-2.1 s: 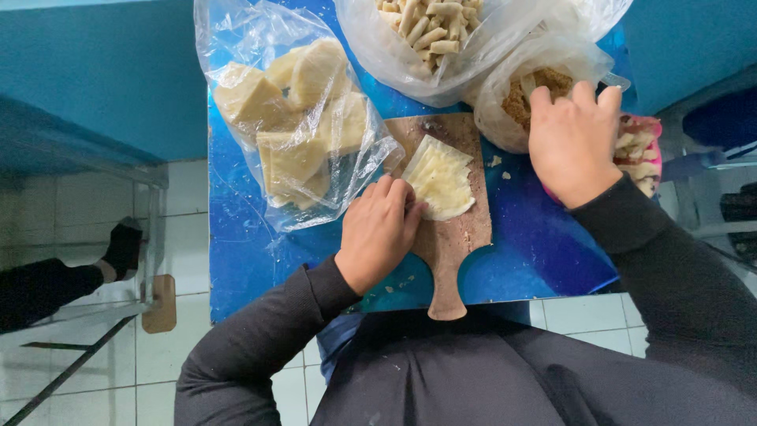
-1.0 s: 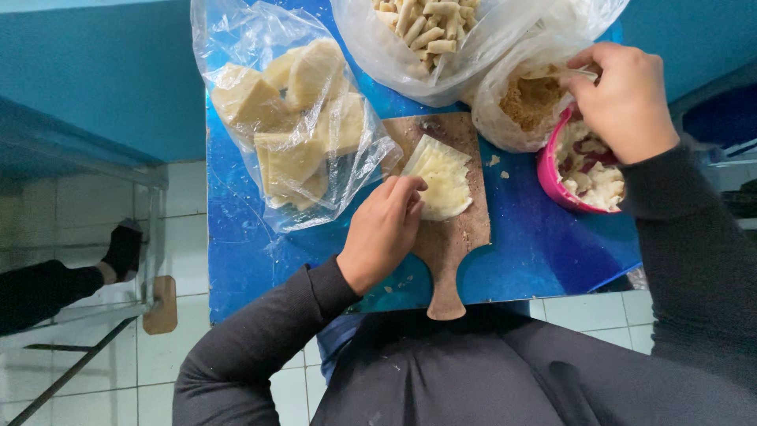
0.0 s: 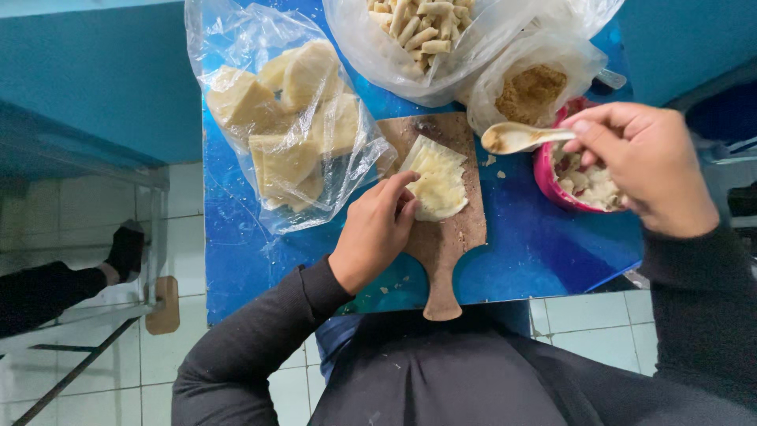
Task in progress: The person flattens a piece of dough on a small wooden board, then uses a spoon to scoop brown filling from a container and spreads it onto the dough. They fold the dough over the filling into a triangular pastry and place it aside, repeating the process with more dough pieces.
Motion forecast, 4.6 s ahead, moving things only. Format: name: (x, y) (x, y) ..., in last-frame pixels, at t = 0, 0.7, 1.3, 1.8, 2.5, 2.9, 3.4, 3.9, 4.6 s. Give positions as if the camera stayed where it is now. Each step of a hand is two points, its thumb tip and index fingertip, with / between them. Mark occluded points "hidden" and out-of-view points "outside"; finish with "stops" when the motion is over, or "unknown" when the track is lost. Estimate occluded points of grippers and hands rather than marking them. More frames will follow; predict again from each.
white plastic spoon: (530, 137) (450, 206) (546, 104) stops
left hand: (415, 204)/(416, 177) (414, 206)/(414, 172) (425, 204)/(422, 174) (422, 210)/(428, 174) (423, 211)/(429, 176) (422, 209)/(429, 176) (420, 214)/(428, 202) (427, 209)/(425, 200) (421, 200)/(426, 192)
right hand: (582, 130)/(567, 127) (498, 245)/(471, 219) (526, 157)/(536, 122) (454, 212)/(461, 206) (452, 208)/(461, 198) (455, 202)/(454, 179) (450, 219)/(441, 202) (443, 211)/(450, 201) (441, 193)/(443, 187)

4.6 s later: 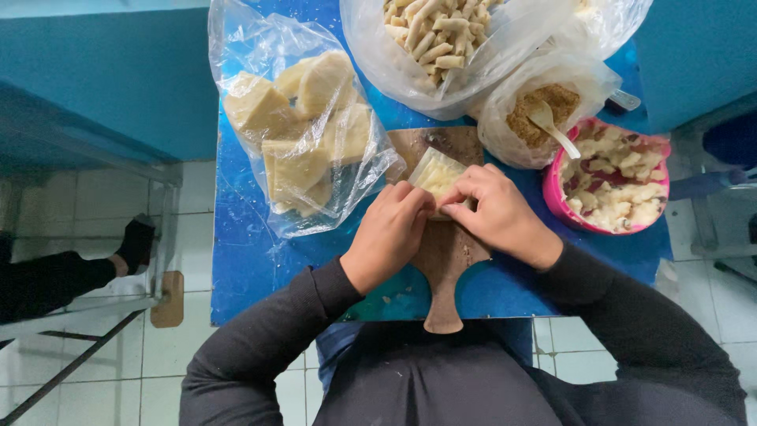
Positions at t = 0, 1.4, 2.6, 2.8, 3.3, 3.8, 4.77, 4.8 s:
white plastic spoon: (552, 128) (552, 128) (552, 128) (552, 128) (549, 126) (545, 124) (552, 104) (551, 104)
thin pale dough wrapper: (439, 196) (435, 191) (431, 187) (428, 183) (457, 121) hidden hidden hidden
left hand: (424, 214)/(429, 206) (420, 212)/(427, 206) (417, 217)/(422, 190) (420, 208)/(417, 181) (419, 211)/(408, 192) (419, 210)/(408, 198) (418, 205)/(419, 195) (418, 205)/(419, 194)
right hand: (445, 208)/(447, 202) (445, 210)/(442, 204) (445, 213)/(435, 187) (448, 203)/(434, 178) (478, 130)/(469, 113) (549, 141)/(570, 138) (570, 105)/(573, 104) (571, 104)/(573, 104)

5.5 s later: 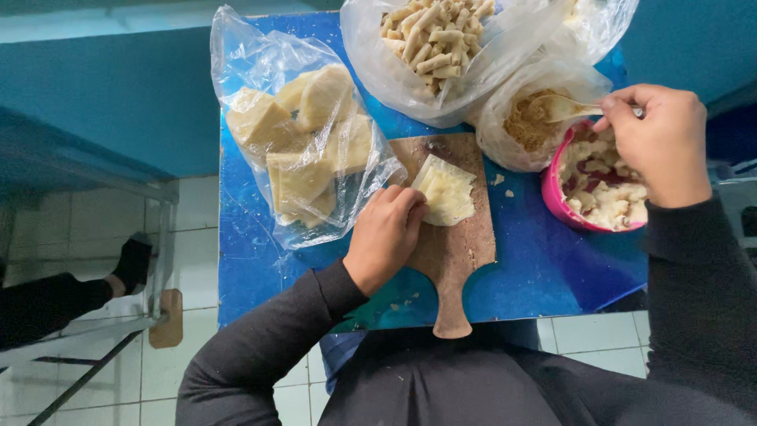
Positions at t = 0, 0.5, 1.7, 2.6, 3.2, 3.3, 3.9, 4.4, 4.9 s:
white plastic spoon: (577, 109) (542, 146) (482, 191) (561, 123) stops
left hand: (424, 209)/(419, 205) (425, 207)/(423, 191) (428, 210)/(429, 186) (438, 211)/(445, 176) (438, 214)/(445, 187) (437, 215)/(445, 197) (449, 229)/(442, 210) (441, 208)/(439, 204) (432, 207)/(441, 201)
right hand: (607, 99)/(606, 110) (581, 140)/(570, 146) (520, 188)/(514, 184) (467, 204)/(475, 201) (456, 204)/(458, 191) (453, 207)/(459, 193) (460, 218)/(458, 209) (453, 206)/(461, 205) (463, 201)/(446, 191)

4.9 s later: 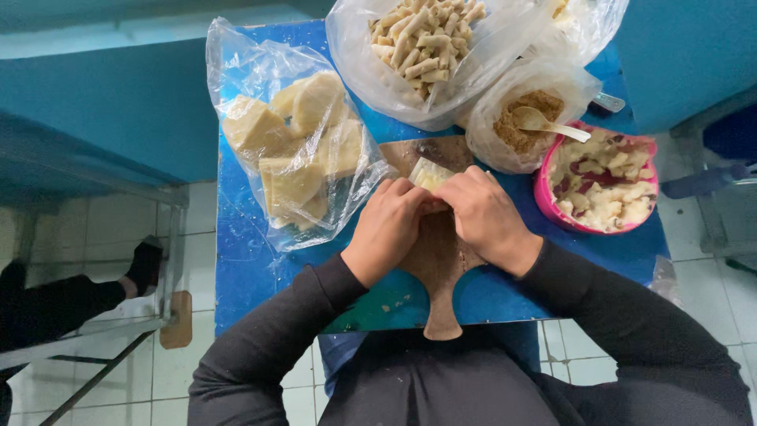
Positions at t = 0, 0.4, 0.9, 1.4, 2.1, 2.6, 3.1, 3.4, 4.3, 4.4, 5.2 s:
white plastic spoon: (549, 125) (549, 125) (549, 125) (549, 125) (549, 125) (549, 125) (549, 125) (552, 127) (555, 119) (557, 118) (457, 214)
thin pale dough wrapper: (434, 199) (433, 198) (433, 196) (432, 191) (425, 185) (446, 169) hidden hidden hidden hidden hidden
thin pale dough wrapper: hidden hidden hidden hidden hidden (432, 188) (432, 188) (438, 190) (447, 219) (447, 219) (434, 219)
left hand: (421, 209)/(429, 202) (419, 212)/(425, 204) (418, 213)/(426, 202) (414, 206)/(424, 193) (412, 202)/(417, 183) (415, 202)/(404, 197) (411, 201)/(399, 187) (416, 199)/(405, 194) (428, 228)/(424, 198) (427, 230)/(423, 197) (412, 237)/(401, 231)
right hand: (450, 202)/(433, 193) (444, 203)/(438, 201) (443, 204)/(439, 198) (445, 194)/(437, 189) (446, 200)/(432, 184) (454, 170)/(452, 160) (523, 126)/(538, 110) (565, 142)/(576, 132) (583, 109)/(573, 110) (595, 110)/(582, 111) (489, 222)/(478, 210)

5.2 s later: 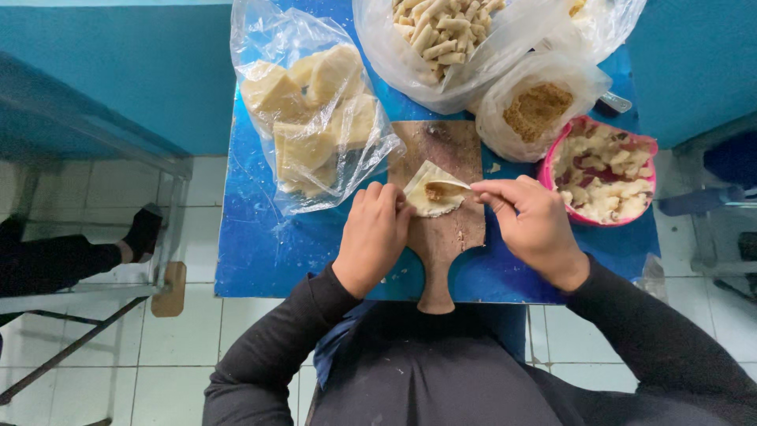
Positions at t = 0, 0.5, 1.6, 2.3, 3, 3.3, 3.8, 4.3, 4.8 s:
white plastic spoon: (455, 189) (464, 180) (557, 125) stops
left hand: (411, 209)/(400, 202) (409, 209)/(405, 201) (416, 209)/(410, 200) (425, 207)/(416, 181) (422, 210)/(426, 188) (423, 208)/(429, 189) (423, 207)/(425, 196) (417, 214)/(427, 208) (432, 210)/(426, 203)
right hand: (485, 198)/(476, 185) (515, 215)/(490, 194) (451, 200)/(461, 197) (448, 202)/(458, 198) (444, 199)/(443, 192) (443, 203)/(446, 189) (441, 202)/(445, 188) (447, 212)/(438, 201) (442, 199)/(443, 195)

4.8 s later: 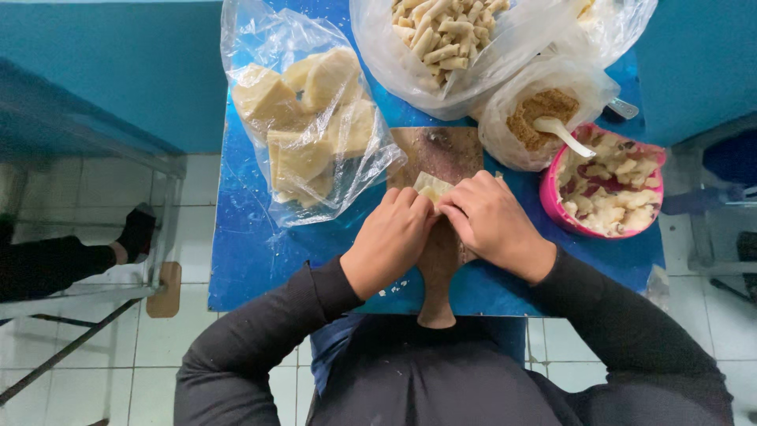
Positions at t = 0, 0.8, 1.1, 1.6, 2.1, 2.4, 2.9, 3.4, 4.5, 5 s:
left hand: (433, 222)/(427, 215) (420, 204)/(418, 198) (422, 212)/(424, 208) (418, 215)/(424, 205) (424, 220)/(429, 204) (425, 215)/(425, 212) (420, 208)/(416, 205) (421, 214)/(421, 209) (414, 206)/(414, 206) (415, 200)/(418, 195)
right hand: (443, 211)/(444, 206) (438, 206)/(447, 199) (438, 205)/(440, 204) (440, 215)/(437, 208) (445, 214)/(436, 192) (443, 212)/(440, 190) (440, 206)/(444, 199) (439, 213)/(434, 208) (433, 205)/(435, 200) (433, 202)/(431, 198)

